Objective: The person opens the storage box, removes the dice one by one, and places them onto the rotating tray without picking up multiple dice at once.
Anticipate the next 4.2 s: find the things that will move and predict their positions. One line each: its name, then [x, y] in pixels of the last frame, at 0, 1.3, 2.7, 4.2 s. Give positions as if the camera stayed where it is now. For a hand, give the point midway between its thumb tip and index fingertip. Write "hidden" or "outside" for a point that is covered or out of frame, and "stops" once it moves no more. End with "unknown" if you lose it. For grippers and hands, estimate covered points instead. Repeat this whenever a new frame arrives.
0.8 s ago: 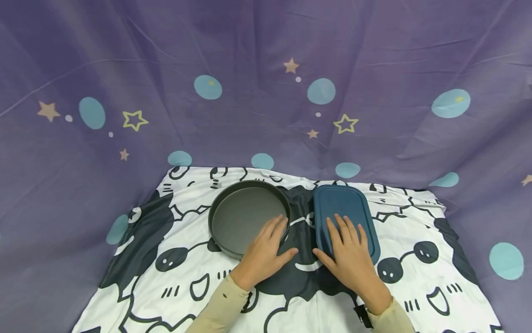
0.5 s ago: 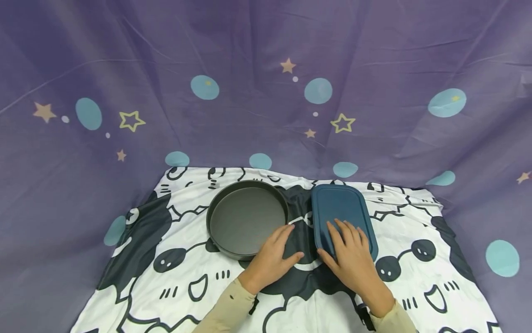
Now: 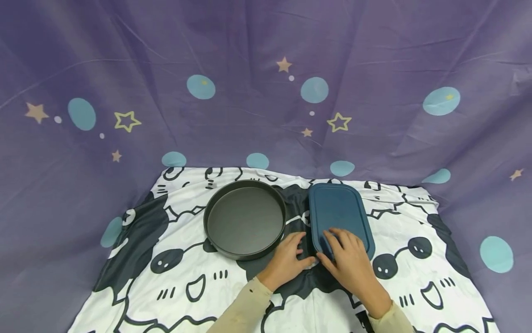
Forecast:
dark blue box lid: [340, 220] [340, 221] [359, 194] [393, 229]
right hand: [315, 243] [315, 251] [374, 220] [423, 256]

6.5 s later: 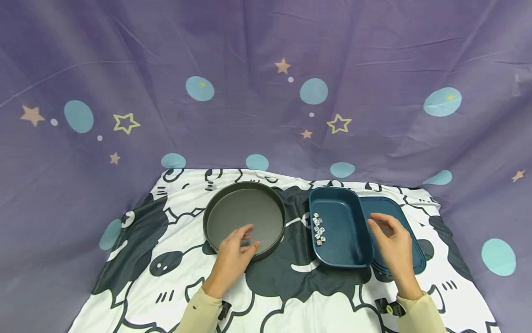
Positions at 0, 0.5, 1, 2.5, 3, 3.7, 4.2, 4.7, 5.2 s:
small white die: [316, 215] [316, 215] [316, 215] [316, 215] [316, 215] [316, 213] [318, 211] [323, 201] [306, 194]
left hand: [251, 234] [222, 230] [205, 229] [202, 231] stops
right hand: [364, 217] [349, 202] [335, 200] [314, 208] [311, 214] [310, 212] [312, 211] [316, 201] [300, 195]

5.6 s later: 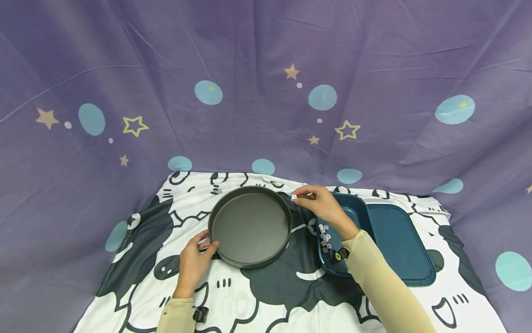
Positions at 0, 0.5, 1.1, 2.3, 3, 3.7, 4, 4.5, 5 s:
small white die: [294, 197] [270, 190] [251, 190] [248, 210] stops
right hand: [287, 197] [262, 191] [244, 191] [250, 189] [297, 187] [320, 203] [322, 212] [320, 224] [321, 227]

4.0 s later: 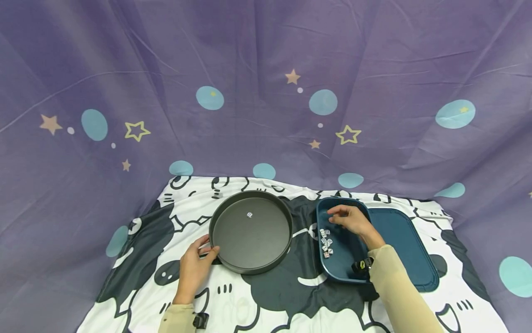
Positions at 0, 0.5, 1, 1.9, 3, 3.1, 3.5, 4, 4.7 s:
small white die: [327, 231] [327, 231] [328, 231] [327, 224] [310, 203] [307, 202] [290, 199] [268, 196] [251, 199]
right hand: [323, 216] [322, 228] [322, 231] [323, 224] [304, 204] [300, 203] [285, 199] [262, 197] [245, 200]

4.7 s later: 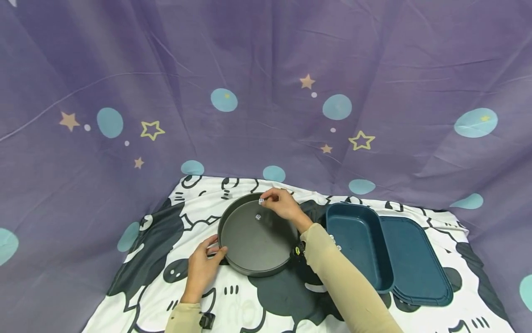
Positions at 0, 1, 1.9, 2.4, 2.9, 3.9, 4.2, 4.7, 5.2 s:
right hand: [255, 202] [257, 199] [305, 196] [327, 206] [330, 217] [326, 237] stops

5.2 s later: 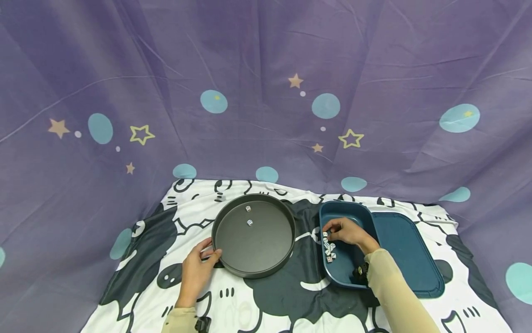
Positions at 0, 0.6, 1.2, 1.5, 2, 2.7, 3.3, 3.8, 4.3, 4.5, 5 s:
small white die: [325, 234] [328, 227] [323, 215] [316, 212] [295, 205] [267, 201] [254, 199] [247, 202] stops
right hand: [320, 234] [322, 228] [316, 216] [308, 212] [288, 206] [260, 203] [247, 201] [241, 204] [240, 204] [241, 204] [262, 198]

